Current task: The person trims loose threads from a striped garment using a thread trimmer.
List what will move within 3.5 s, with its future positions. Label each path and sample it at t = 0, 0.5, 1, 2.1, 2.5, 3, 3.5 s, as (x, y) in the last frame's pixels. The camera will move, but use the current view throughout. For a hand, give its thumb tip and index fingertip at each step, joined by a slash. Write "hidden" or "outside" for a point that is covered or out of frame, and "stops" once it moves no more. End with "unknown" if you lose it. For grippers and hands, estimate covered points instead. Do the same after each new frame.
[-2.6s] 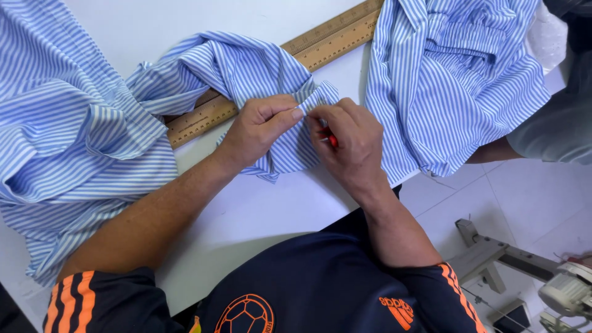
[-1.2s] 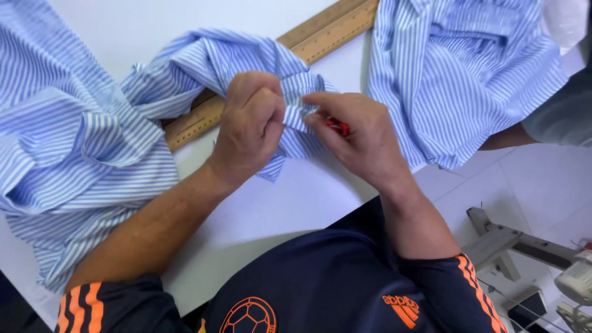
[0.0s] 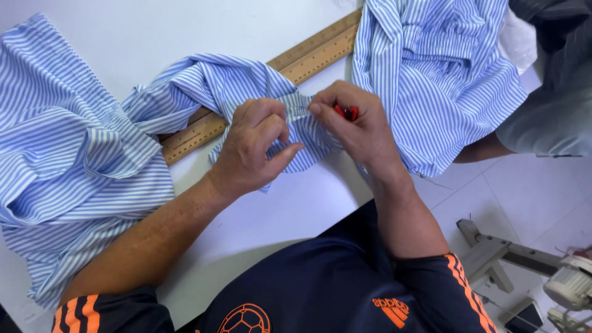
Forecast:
red thread trimmer: (346, 112) (357, 97) (320, 134) (332, 160) (323, 147) (312, 145) (310, 146)
blue and white striped garment: (242, 91) (244, 91) (237, 92) (260, 94) stops
left hand: (296, 146)/(280, 144) (297, 135)/(293, 109) (300, 139)/(297, 138) (301, 130)/(296, 130) (304, 133)/(302, 133) (305, 135)/(304, 135) (306, 138)/(304, 136)
right hand: (312, 108)/(315, 111) (322, 96)/(323, 100) (290, 141)/(287, 127) (312, 162)/(320, 145) (321, 155)/(316, 135) (312, 149)/(310, 132) (311, 150)/(309, 132)

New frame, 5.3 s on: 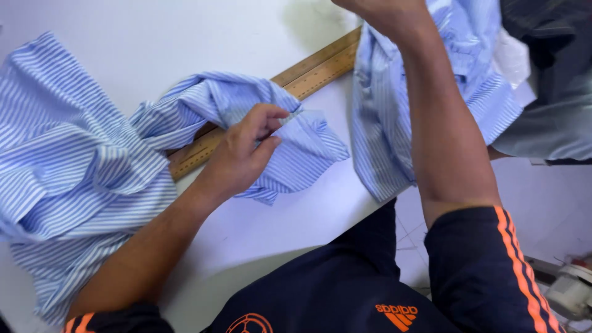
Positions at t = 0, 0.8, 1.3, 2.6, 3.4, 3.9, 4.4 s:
red thread trimmer: hidden (346, 114) (350, 121) (356, 133) (344, 120) (307, 158) (307, 157)
blue and white striped garment: (242, 104) (229, 105) (229, 105) (264, 108) (231, 104) (235, 103) (236, 104)
left hand: (279, 140)/(283, 119) (273, 144)/(285, 132) (269, 150)/(284, 142) (283, 147)/(282, 148) (278, 144)/(284, 147) (283, 144)/(287, 148) (284, 146)/(287, 150)

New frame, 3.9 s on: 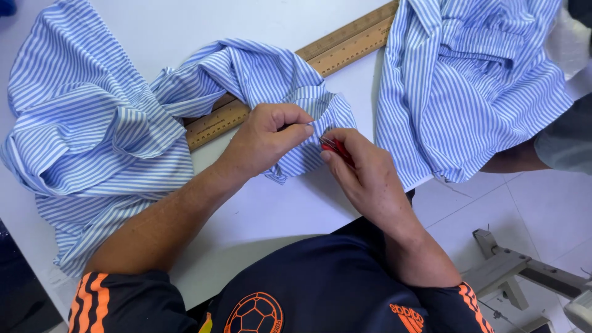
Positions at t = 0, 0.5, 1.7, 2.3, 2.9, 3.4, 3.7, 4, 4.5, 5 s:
red thread trimmer: (336, 147) (336, 146) (337, 146) (342, 148) (339, 148) (335, 149) (338, 148) (338, 144) (341, 151) (350, 144)
right hand: (323, 154)/(327, 136) (323, 153)/(326, 135) (328, 151)/(332, 135) (330, 153)/(333, 136) (325, 153)/(329, 135) (325, 153)/(328, 137) (327, 152)/(330, 136) (327, 150)/(330, 135) (336, 151)/(337, 137) (338, 149)/(342, 132)

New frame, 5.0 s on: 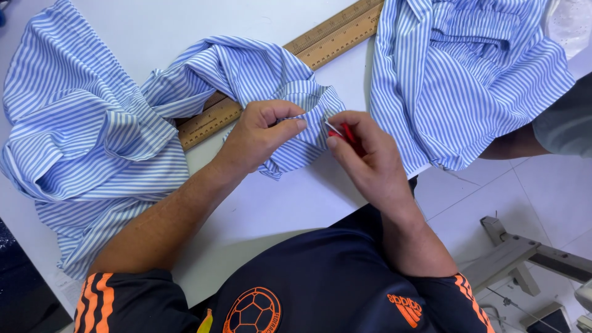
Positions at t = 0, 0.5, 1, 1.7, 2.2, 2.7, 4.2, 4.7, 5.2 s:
red thread trimmer: (343, 133) (334, 139) (333, 137) (333, 138) (332, 134) (324, 137) hidden hidden (338, 102)
blue and white striped garment: (253, 77) (255, 78) (256, 77) (257, 79) (254, 80) (254, 78) (238, 85) (233, 83) (245, 80)
left hand: (304, 125)/(309, 129) (306, 125)/(312, 129) (308, 126)/(312, 131) (312, 130)/(312, 134) (310, 131)/(310, 136) (311, 136)/(311, 137) (286, 116)/(286, 125) (269, 120)/(281, 116) (277, 125)/(292, 127)
right hand: (331, 140)/(335, 122) (319, 143)/(324, 125) (320, 141)/(326, 123) (322, 142)/(328, 122) (319, 141)/(326, 118) (323, 141)/(324, 99) unknown

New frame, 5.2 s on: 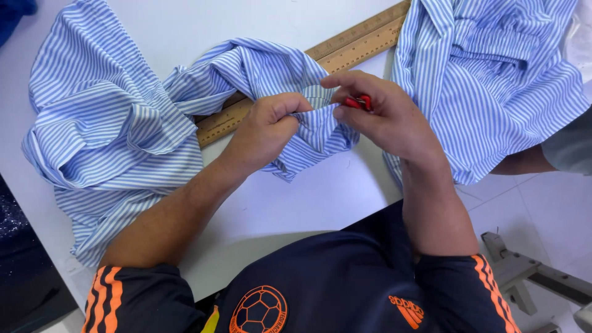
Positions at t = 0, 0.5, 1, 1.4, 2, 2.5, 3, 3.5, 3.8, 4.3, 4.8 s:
red thread trimmer: (358, 103) (371, 124) (341, 142) (339, 141) (341, 141) (343, 140) (346, 141) (342, 142) stops
left hand: (295, 121)/(309, 124) (315, 121)/(315, 131) (319, 123)/(320, 131) stops
right hand: (334, 116)/(323, 84) (349, 129)/(359, 113) (325, 149)/(333, 130) (325, 149)/(332, 130) (323, 147)/(333, 130) (325, 146)/(340, 130) (330, 147)/(338, 130) (328, 147)/(336, 131) (327, 147)/(335, 130) (326, 146)/(334, 128) (326, 144)/(332, 126)

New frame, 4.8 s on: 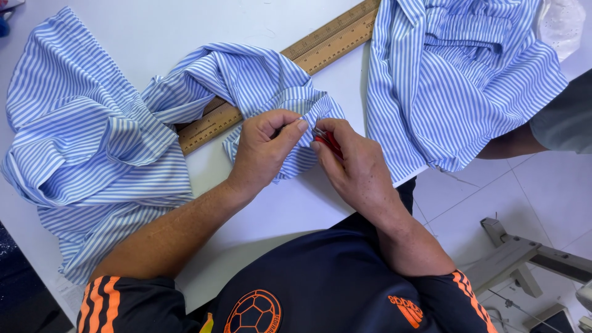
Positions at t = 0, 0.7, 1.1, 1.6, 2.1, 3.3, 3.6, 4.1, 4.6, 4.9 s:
red thread trimmer: (327, 140) (320, 140) (318, 140) (319, 139) (323, 148) (350, 144) (343, 140) (331, 145) stops
right hand: (314, 145)/(318, 126) (307, 144)/(314, 129) (305, 143)/(312, 131) (305, 142)/(312, 132) (327, 141)/(311, 141) (330, 139)/(333, 135) (329, 140)/(338, 127) (318, 149)/(322, 133) stops

